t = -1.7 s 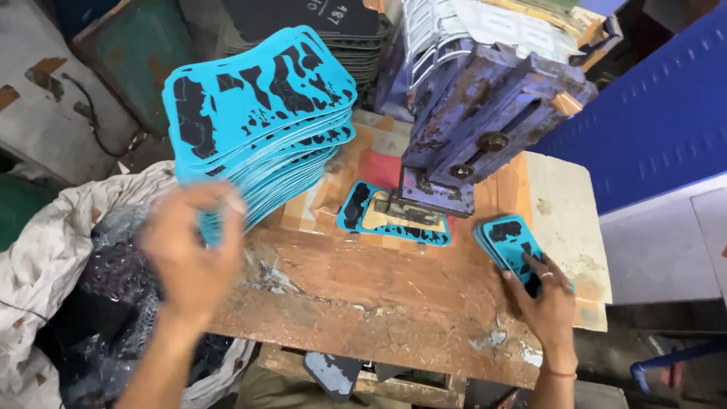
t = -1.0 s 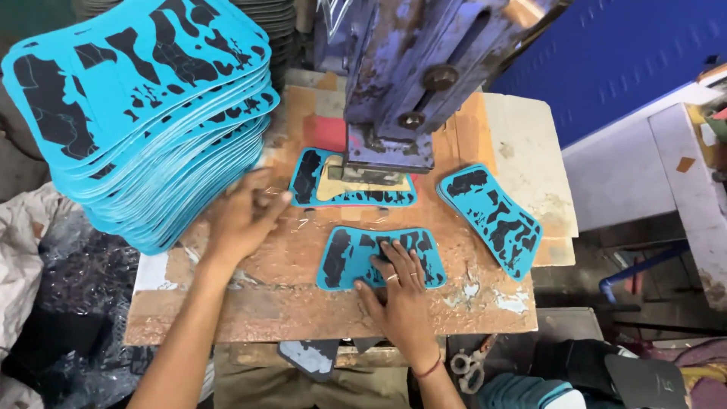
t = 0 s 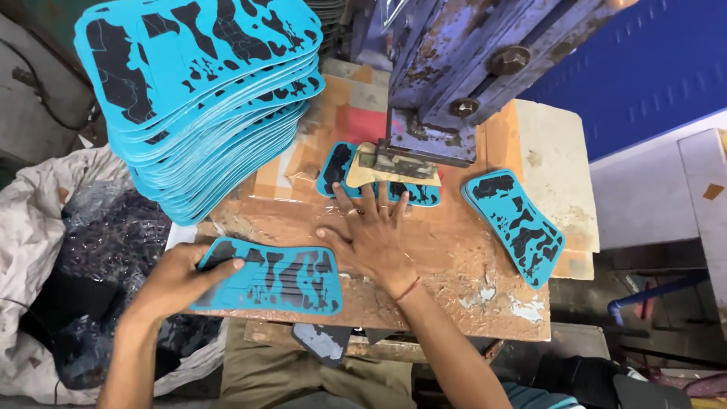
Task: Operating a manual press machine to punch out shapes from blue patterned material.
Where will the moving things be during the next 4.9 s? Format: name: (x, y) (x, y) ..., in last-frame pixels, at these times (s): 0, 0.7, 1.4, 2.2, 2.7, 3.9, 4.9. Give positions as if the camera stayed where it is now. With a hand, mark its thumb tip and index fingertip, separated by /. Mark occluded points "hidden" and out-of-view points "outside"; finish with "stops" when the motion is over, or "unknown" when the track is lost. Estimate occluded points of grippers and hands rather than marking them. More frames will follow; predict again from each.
blue and black patterned sheet: (268, 277) (265, 280) (278, 281) (216, 159) (207, 32) (195, 43) (195, 43)
blue and black patterned sheet: (377, 187) (374, 189) (377, 183) (381, 187) (381, 187) (376, 201) (277, 241)
blue and black patterned sheet: (516, 225) (516, 225) (516, 225) (516, 225) (512, 209) (400, 250) (369, 186)
left hand: (239, 267)/(231, 270) (238, 268)/(230, 269) (309, 187)/(322, 165) (214, 154)/(191, 135) (218, 128)/outside (329, 210)/(320, 208) (236, 238)/(227, 231)
right hand: (317, 234)/(334, 186) (318, 261)/(335, 209) (320, 234)/(337, 188) (363, 291)/(371, 257) (493, 227)/(524, 203) (344, 305)/(366, 260) (330, 229)/(334, 211)

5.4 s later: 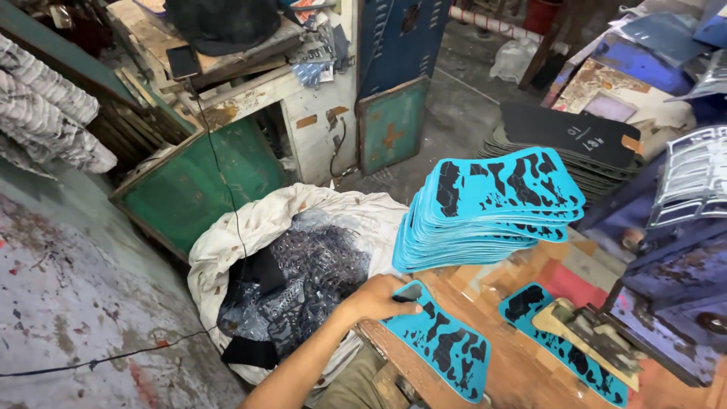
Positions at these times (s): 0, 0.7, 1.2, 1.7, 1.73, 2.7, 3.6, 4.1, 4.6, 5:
blue and black patterned sheet: (438, 340) (500, 176) (504, 198) (504, 198) (504, 198) (504, 198) (504, 198) (504, 198) hidden hidden
blue and black patterned sheet: (559, 347) (559, 347) (559, 347) (559, 347) (559, 347) (566, 354) (419, 359) (423, 358) (512, 182) (506, 204)
blue and black patterned sheet: outside outside outside outside outside outside (568, 361) (577, 357) stops
left hand: (417, 312)/(412, 302) (462, 173)/(466, 135) (458, 323)/(460, 305) (457, 338)/(459, 320) (456, 338)/(459, 320) (524, 322)/(504, 315) (402, 330)/(396, 330) (403, 339)/(394, 338) (472, 177)/(474, 152) (454, 327)/(456, 300)

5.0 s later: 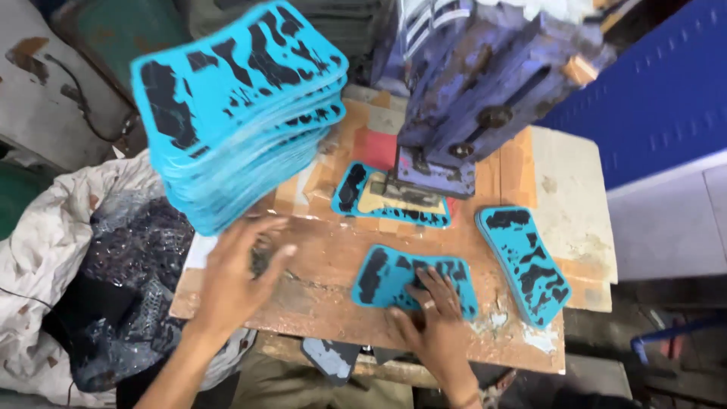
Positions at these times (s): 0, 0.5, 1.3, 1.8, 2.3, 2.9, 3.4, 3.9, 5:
blue and black patterned sheet: (390, 208) (395, 207) (280, 275) (286, 276) (259, 228) (235, 88) stops
blue and black patterned sheet: (413, 282) (406, 282) (386, 207) (393, 210) (393, 210) (393, 210) (393, 210) (295, 262) (279, 295)
blue and black patterned sheet: (524, 262) (524, 262) (524, 262) (524, 262) (524, 262) (419, 283) (417, 280) (416, 272) (393, 210)
left hand: (281, 243)/(269, 217) (344, 197)/(330, 187) (250, 270)/(239, 275) (255, 274)/(245, 281) (212, 234)/(207, 213) (287, 251)/(280, 228) (329, 210)/(314, 187) (250, 272)/(241, 264) (249, 286)/(243, 290)
right hand: (398, 307)/(409, 285) (374, 304)/(386, 283) (326, 243)/(347, 199) (361, 305)/(374, 267) (444, 272)/(469, 245) (415, 308)/(423, 292) (386, 297)/(394, 289) (351, 330)/(375, 280) (356, 315)/(368, 280)

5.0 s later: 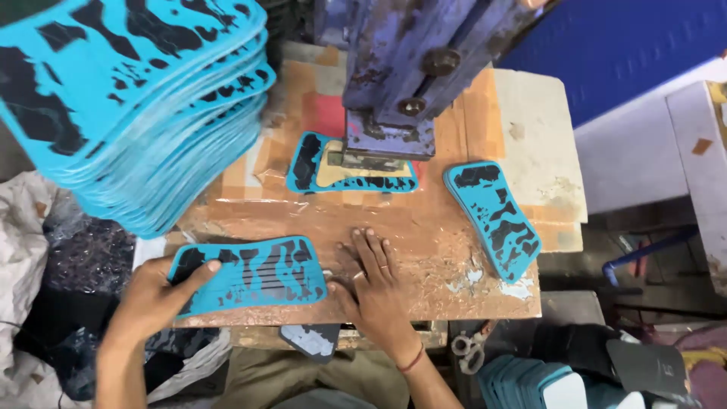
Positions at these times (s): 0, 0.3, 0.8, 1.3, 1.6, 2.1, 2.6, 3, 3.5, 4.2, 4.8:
blue and black patterned sheet: (248, 275) (158, 186) (94, 37) (94, 37) (94, 37) (94, 37) (94, 37) (94, 37) hidden hidden hidden
blue and black patterned sheet: (351, 177) (351, 177) (351, 177) (351, 177) (360, 168) (226, 263) (239, 261) (240, 260) outside (95, 31) (95, 31)
blue and black patterned sheet: (494, 219) (494, 219) (498, 199) (389, 248) (386, 245) (369, 202) (350, 176) (349, 172) (349, 172) (349, 172) (359, 174)
blue and black patterned sheet: hidden hidden hidden (495, 220) (495, 220) (495, 220) (495, 220) (495, 220) (488, 204) (383, 241) (379, 244)
left hand: (214, 270)/(210, 275) (113, 189)/(103, 177) (54, 171)/(6, 154) (275, 211)/(256, 180) (314, 157)/(299, 164) (176, 275)/(178, 258) (204, 259)/(202, 262) (204, 263)/(198, 275) outside (266, 241)/(259, 217) (314, 173)/(299, 181)
right hand: (332, 285)/(340, 247) (434, 226)/(449, 209) (475, 220)/(478, 204) (362, 266)/(371, 254) (358, 269)/(365, 253) (317, 272)/(332, 215) (293, 228)/(308, 181) (334, 285)/(341, 246) (446, 218)/(473, 193) (364, 266)/(374, 253) (329, 295)/(348, 250)

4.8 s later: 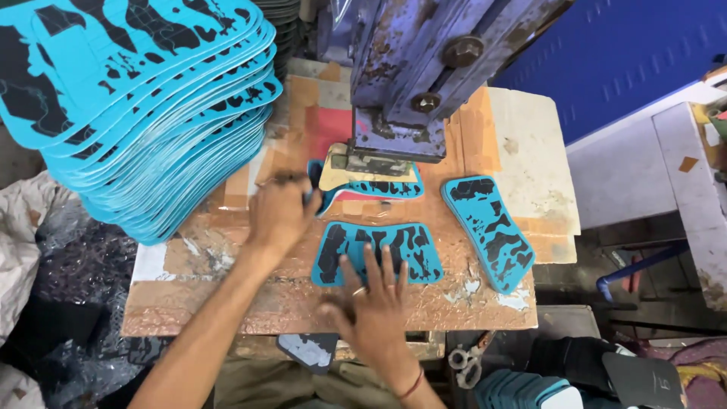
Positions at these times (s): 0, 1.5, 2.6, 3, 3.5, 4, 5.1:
blue and black patterned sheet: (358, 187) (236, 267) (116, 47) (116, 47) (116, 47) (116, 47) hidden
blue and black patterned sheet: (377, 254) (349, 184) (349, 184) (357, 191) (241, 279) (246, 279) outside
blue and black patterned sheet: (490, 231) (490, 231) (380, 251) (376, 254) (348, 190) (351, 189) (350, 180)
left hand: (314, 186)/(300, 193) (194, 274)/(190, 276) (289, 211)/(271, 173) (310, 203)/(301, 202) (207, 273)/(200, 279) (215, 271)/(206, 281) (30, 9)/outside
right hand: (327, 305)/(346, 260) (340, 284)/(348, 250) (355, 278)/(366, 268) (324, 312)/(343, 265) (294, 230)/(310, 180) (289, 238)/(308, 191) (399, 259)/(415, 228)

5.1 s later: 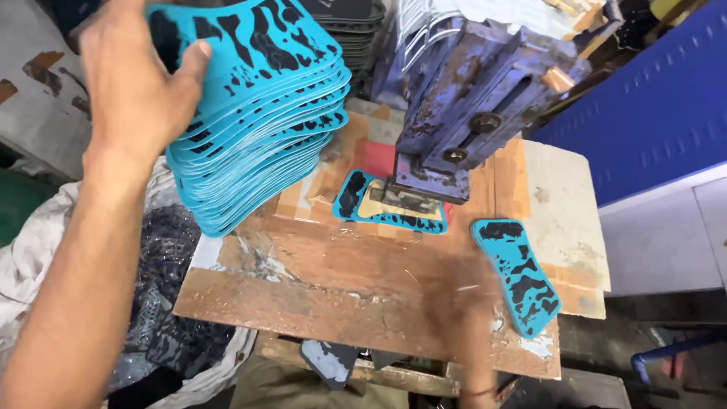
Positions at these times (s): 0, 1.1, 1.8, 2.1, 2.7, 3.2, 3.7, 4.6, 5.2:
blue and black patterned sheet: (244, 51) (245, 103) (245, 103) (245, 103) (245, 103) hidden hidden hidden hidden
blue and black patterned sheet: (389, 215) (396, 219) (282, 293) (288, 293) (292, 295) (257, 95) stops
blue and black patterned sheet: (517, 275) (415, 285) (383, 222) (389, 223) (389, 222) (389, 222) (389, 222) (277, 290) (286, 298)
blue and black patterned sheet: hidden (512, 284) (512, 284) (512, 284) (512, 284) (510, 267) (409, 284) (400, 229) (389, 224)
left hand: (196, 61)/(161, 0) (355, 204)/(343, 212) (255, 284)/(243, 291) (256, 283)/(242, 296) (257, 287)/(251, 280) (184, 83)/(142, 35) (318, 259)/(308, 227) (240, 291)/(234, 284) (253, 290)/(248, 290)
right hand: (426, 293)/(444, 265) (387, 305)/(397, 288) (325, 258)/(347, 216) (333, 269)/(351, 231) (361, 320)/(372, 287) (499, 276)/(515, 263) (391, 302)/(400, 290) (344, 277)/(364, 232) (369, 343)/(374, 303)

